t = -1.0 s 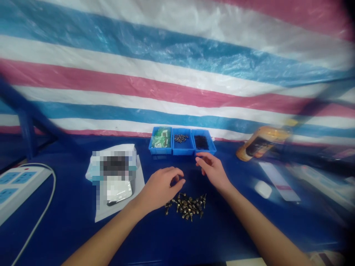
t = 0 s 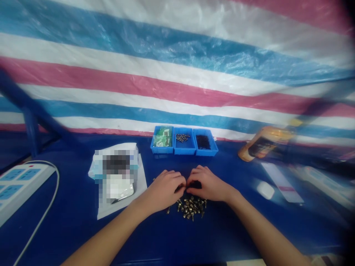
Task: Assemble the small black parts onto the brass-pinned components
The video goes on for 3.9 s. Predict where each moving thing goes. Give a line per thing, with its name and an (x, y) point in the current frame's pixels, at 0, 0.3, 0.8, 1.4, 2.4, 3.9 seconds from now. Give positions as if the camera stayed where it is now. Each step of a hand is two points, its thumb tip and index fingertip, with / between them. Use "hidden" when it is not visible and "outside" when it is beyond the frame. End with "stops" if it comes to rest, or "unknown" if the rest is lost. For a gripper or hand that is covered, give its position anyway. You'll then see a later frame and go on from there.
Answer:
left hand: (184, 187)/(184, 192) (183, 185)/(182, 189) (186, 182)/(186, 180) (183, 177)/(186, 178) (182, 175)/(184, 174) (182, 176)/(181, 180)
right hand: (189, 191)/(189, 190) (188, 188)/(189, 188) (190, 180)/(189, 182) (189, 179)/(187, 181) (189, 173)/(190, 178) (201, 158)/(200, 150)

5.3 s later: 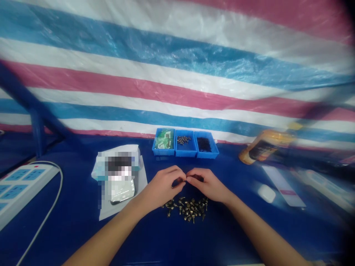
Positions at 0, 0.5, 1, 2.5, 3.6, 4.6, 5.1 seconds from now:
brass-pinned component: (185, 180) (186, 178) (186, 173) (199, 169) hidden hidden hidden
left hand: (182, 182)/(186, 183) (184, 179)/(188, 179) (182, 174)/(185, 175) (184, 174)/(184, 178) (181, 174)/(180, 177) stops
right hand: (188, 179)/(186, 182) (188, 179)/(187, 180) (188, 180)/(185, 174) (199, 161)/(203, 174) (207, 208)/(204, 200) (201, 189)/(190, 185) (196, 182)/(190, 184)

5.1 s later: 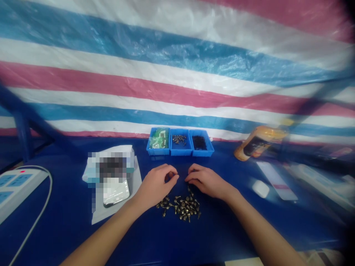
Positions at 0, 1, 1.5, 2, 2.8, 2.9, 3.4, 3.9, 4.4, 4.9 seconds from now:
left hand: (177, 176)/(177, 178) (183, 179)/(181, 184) (182, 174)/(180, 181) (171, 162)/(171, 170) (173, 165)/(172, 173) (173, 165)/(173, 173) (180, 174)/(181, 177) (182, 177)/(183, 181) (183, 178)/(181, 186) (183, 178)/(181, 186)
right hand: (191, 181)/(185, 183) (185, 182)/(180, 179) (187, 178)/(184, 180) (190, 168)/(188, 164) (185, 185)/(182, 186) (185, 184)/(181, 184) (187, 174)/(184, 173) (185, 178)/(184, 177) (184, 182)/(185, 182) (184, 183)/(181, 182)

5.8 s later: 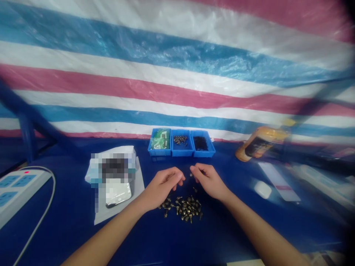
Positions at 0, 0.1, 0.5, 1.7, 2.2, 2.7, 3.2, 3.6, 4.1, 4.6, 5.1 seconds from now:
brass-pinned component: (191, 174) (190, 151) hidden hidden hidden hidden hidden hidden hidden hidden hidden
brass-pinned component: hidden hidden hidden (191, 177) (185, 178) (185, 180) (191, 180) (194, 165) hidden hidden hidden
left hand: (181, 173)/(184, 183) (182, 173)/(184, 183) (184, 176)/(183, 183) (186, 184)/(186, 181) (185, 184)/(184, 183) (182, 181)/(183, 182) stops
right hand: (192, 167)/(196, 179) (195, 162)/(192, 161) (192, 196)/(192, 190) (194, 181)/(191, 180) (186, 180)/(188, 180) (186, 178)/(187, 185) (189, 171)/(197, 186) (195, 161)/(194, 171) (197, 213)/(191, 200) (191, 190)/(190, 189) (192, 190)/(190, 187)

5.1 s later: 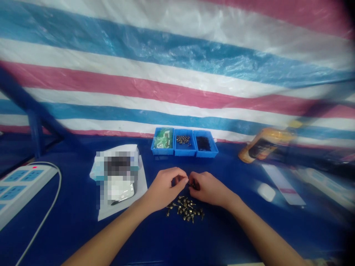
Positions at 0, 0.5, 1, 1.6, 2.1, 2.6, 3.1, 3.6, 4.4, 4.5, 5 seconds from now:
right hand: (194, 190)/(192, 187) (194, 188)/(193, 186) (189, 183)/(190, 182) (191, 177)/(188, 175) (189, 179)/(186, 179) (191, 180)/(188, 179) (190, 179)/(189, 180) (200, 161)/(197, 152) (189, 183)/(189, 183) (189, 183)/(189, 183) (190, 177)/(188, 176)

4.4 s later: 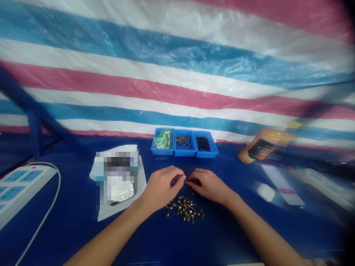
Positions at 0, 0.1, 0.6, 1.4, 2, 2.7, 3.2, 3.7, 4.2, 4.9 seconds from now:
brass-pinned component: hidden hidden (186, 175) (186, 174) (194, 166) (198, 165) hidden hidden hidden hidden
left hand: (182, 177)/(183, 180) (182, 177)/(183, 179) (182, 178)/(185, 177) (186, 180)/(186, 180) (181, 180)/(181, 181) (183, 178)/(187, 176) (183, 177)/(186, 176) (185, 178)/(186, 178) (185, 178)/(187, 177) (180, 171)/(181, 172)
right hand: (189, 184)/(189, 184) (189, 183)/(189, 183) (190, 177)/(188, 177) (187, 175)/(189, 174) (193, 167)/(194, 168) (197, 162)/(205, 173) (196, 164)/(193, 162) (189, 176)/(187, 182) (188, 177)/(188, 177) (195, 165)/(192, 160)

